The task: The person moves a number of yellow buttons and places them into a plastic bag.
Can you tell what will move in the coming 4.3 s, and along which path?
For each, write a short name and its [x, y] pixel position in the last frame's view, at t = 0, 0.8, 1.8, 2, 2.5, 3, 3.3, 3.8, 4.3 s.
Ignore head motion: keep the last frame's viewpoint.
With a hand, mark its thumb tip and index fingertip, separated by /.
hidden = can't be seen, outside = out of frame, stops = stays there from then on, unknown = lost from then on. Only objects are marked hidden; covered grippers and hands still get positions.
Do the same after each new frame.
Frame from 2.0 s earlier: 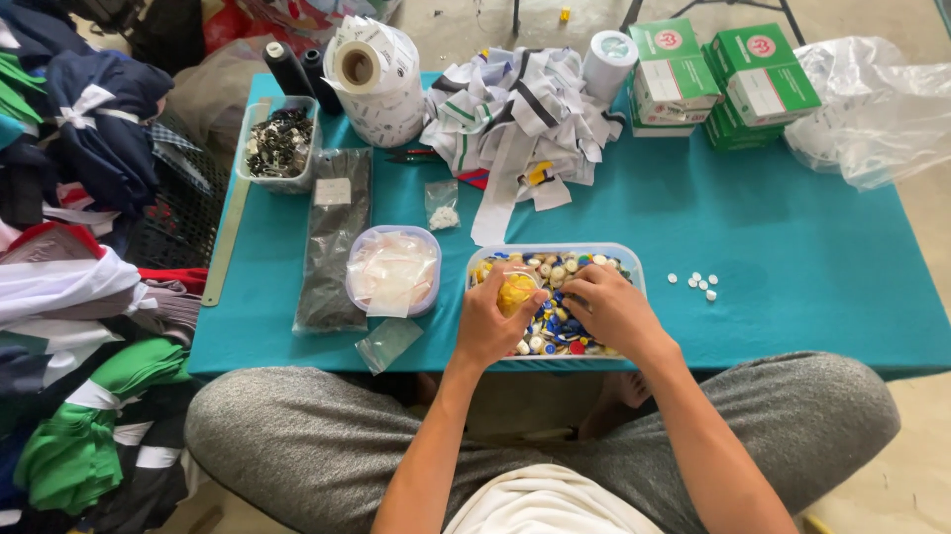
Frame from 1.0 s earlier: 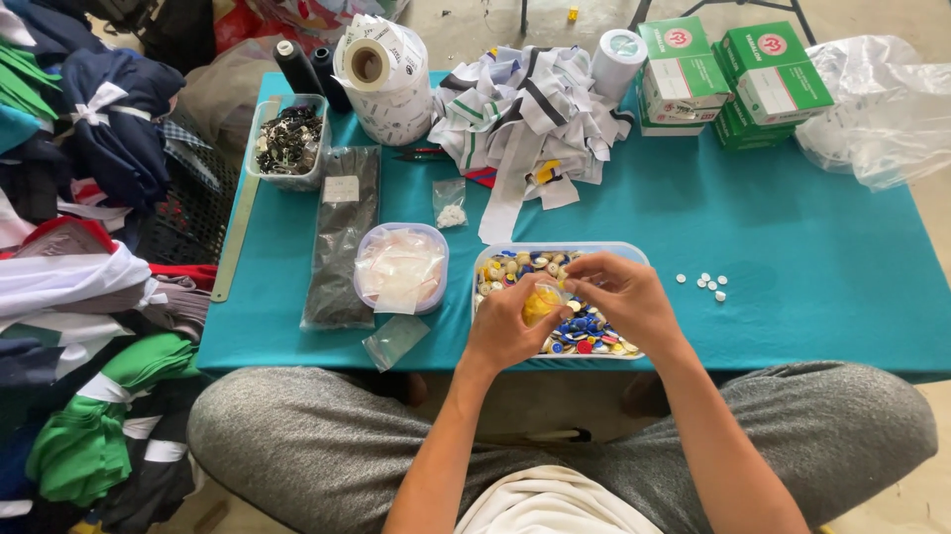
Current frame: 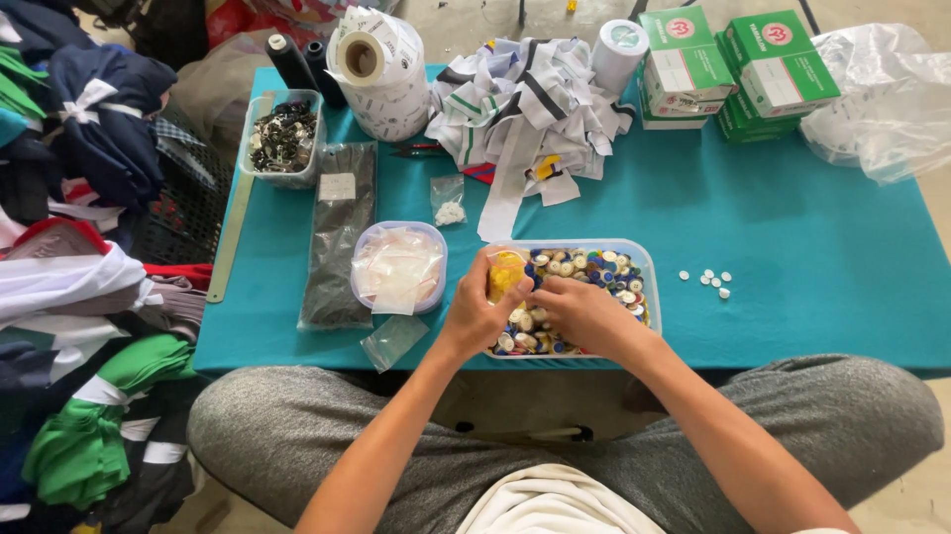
small clear plastic bag of yellow buttons: [505, 274] [513, 279] [537, 312] [529, 300] stops
left hand: [532, 279]/[516, 260] [536, 285]/[514, 265] [564, 325]/[552, 305] [560, 313]/[545, 296] [546, 297]/[531, 292] stops
right hand: [547, 312]/[542, 305] [585, 286]/[570, 272] [558, 301]/[544, 295] [574, 283]/[558, 278] [529, 326]/[546, 314] [567, 276]/[554, 262] [580, 287]/[562, 268] [569, 300]/[553, 277] [571, 297]/[562, 274]

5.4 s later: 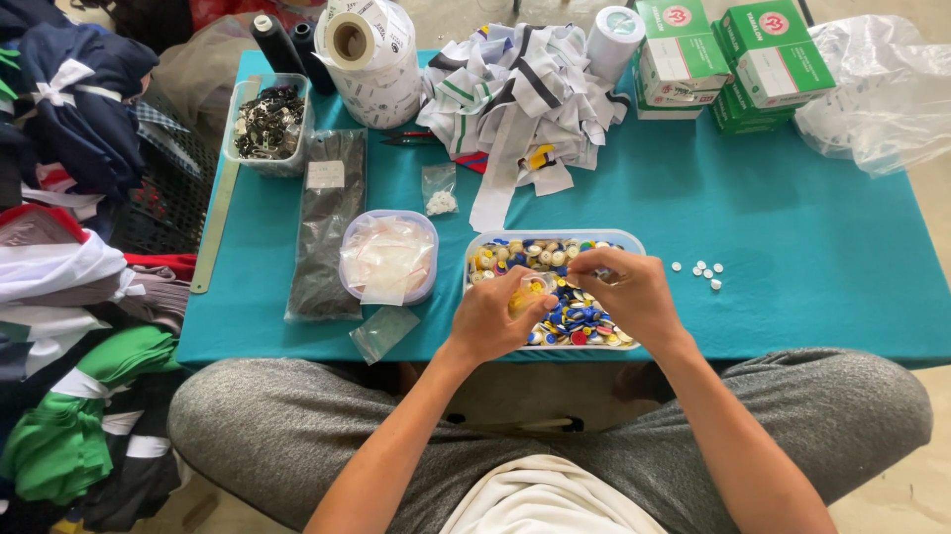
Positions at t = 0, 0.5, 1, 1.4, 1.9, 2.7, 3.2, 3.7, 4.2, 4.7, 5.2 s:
small clear plastic bag of yellow buttons: [529, 294] [534, 298] [523, 271] [518, 275] [521, 277] [532, 292] [518, 277] [499, 268] [507, 263] stops
left hand: [553, 303]/[539, 287] [557, 318]/[551, 289] [537, 284]/[530, 264] [537, 284]/[525, 272] [542, 285]/[533, 270] [557, 310]/[547, 280] [548, 284]/[537, 277] [523, 271]/[510, 259] [527, 281]/[511, 262] [534, 274]/[518, 262] [539, 276]/[524, 266]
right hand: [572, 278]/[567, 265] [561, 284]/[551, 276] [547, 296]/[540, 271] [569, 276]/[557, 266] [566, 274]/[552, 259] [567, 279]/[537, 268] [578, 272]/[560, 262] [566, 283]/[555, 269] [584, 272]/[569, 248] [590, 293]/[580, 285] [585, 295]/[583, 296]

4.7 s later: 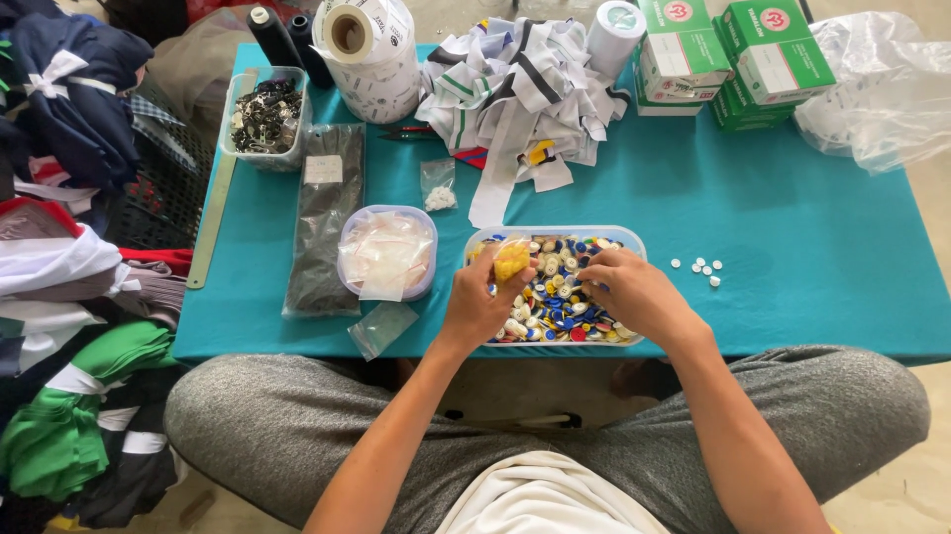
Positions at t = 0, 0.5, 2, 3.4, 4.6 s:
small clear plastic bag of yellow buttons: [511, 260] [512, 265] [532, 291] [539, 285] [539, 295]
left hand: [537, 269]/[520, 257] [542, 272]/[526, 262] [554, 304]/[543, 284] [552, 301]/[559, 285] [556, 311]/[550, 294]
right hand: [592, 289]/[582, 281] [587, 291]/[585, 292] [556, 276]/[549, 268] [567, 287]/[541, 271] [559, 303]/[536, 283]

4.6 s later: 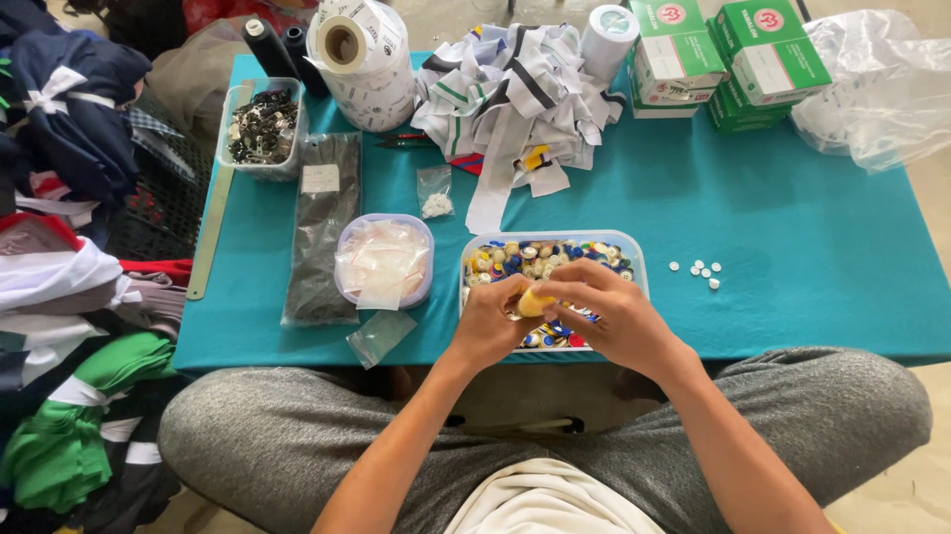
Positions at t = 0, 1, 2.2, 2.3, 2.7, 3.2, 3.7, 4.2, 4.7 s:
small clear plastic bag of yellow buttons: [535, 300] [540, 293] [507, 277] [507, 277] [510, 278] [509, 280] [510, 279] [518, 283] [525, 290]
left hand: [552, 316]/[546, 298] [562, 312]/[559, 300] [533, 283]/[517, 268] [535, 283]/[518, 266] [539, 283]/[521, 267] [541, 285]/[524, 267] [544, 288]/[523, 268] [545, 291]/[530, 273] [551, 303]/[539, 283]
right hand: [555, 308]/[531, 288] [560, 298]/[538, 273] [537, 307]/[530, 299] [550, 296]/[537, 295] [569, 262]/[553, 254] [561, 283]/[552, 261] [560, 278]/[545, 258] [554, 275]/[551, 252] [557, 274]/[556, 250]

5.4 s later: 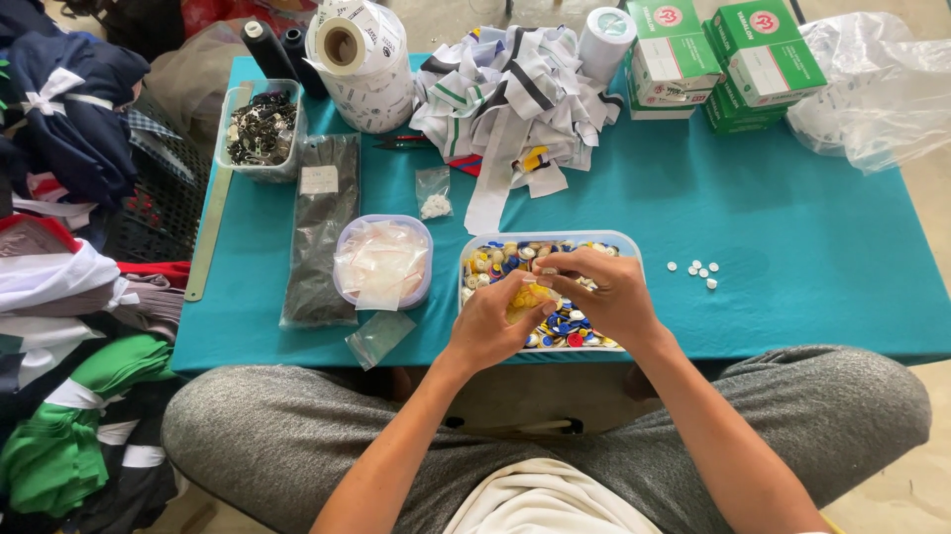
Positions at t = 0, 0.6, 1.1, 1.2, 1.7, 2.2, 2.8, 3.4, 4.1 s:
small clear plastic bag of yellow buttons: [530, 297] [526, 293] [511, 273] [509, 270] [510, 269] [510, 272] [513, 282] stops
left hand: [554, 307]/[543, 289] [551, 305]/[540, 288] [537, 285]/[525, 260] [535, 283]/[522, 262] [534, 280]/[522, 265] [533, 280]/[521, 255] [545, 292]/[527, 264] stops
right hand: [548, 281]/[537, 262] [564, 260]/[561, 241] [570, 280]/[556, 273] [575, 277]/[563, 275] [565, 289]/[560, 279] [555, 285]/[565, 283] [568, 266]/[560, 260] [571, 269]/[562, 260] [559, 274]/[553, 264]

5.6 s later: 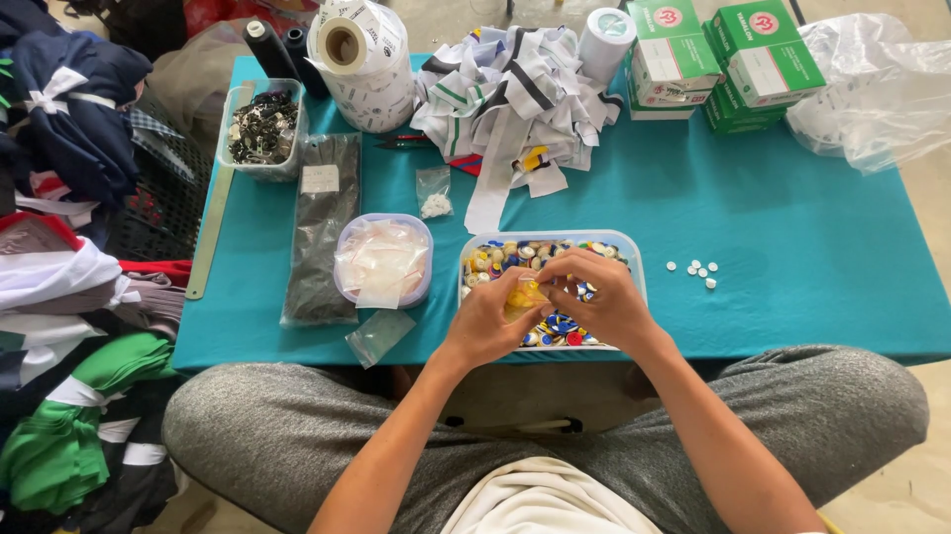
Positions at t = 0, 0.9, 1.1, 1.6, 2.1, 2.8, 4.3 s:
small clear plastic bag of yellow buttons: [526, 294] [517, 285] [510, 279] [510, 268] [501, 266] [506, 272] [529, 297]
left hand: [552, 309]/[544, 278] [539, 292]/[530, 280] [539, 288]/[523, 268] [528, 281]/[518, 263] [523, 274]/[513, 265] [526, 274]/[519, 273] [555, 310]/[539, 289]
right hand: [547, 287]/[535, 277] [554, 304]/[548, 288] [562, 291]/[552, 282] [580, 259]/[558, 249] [586, 267]/[568, 254] [553, 326]/[546, 310] [547, 292]/[538, 284]

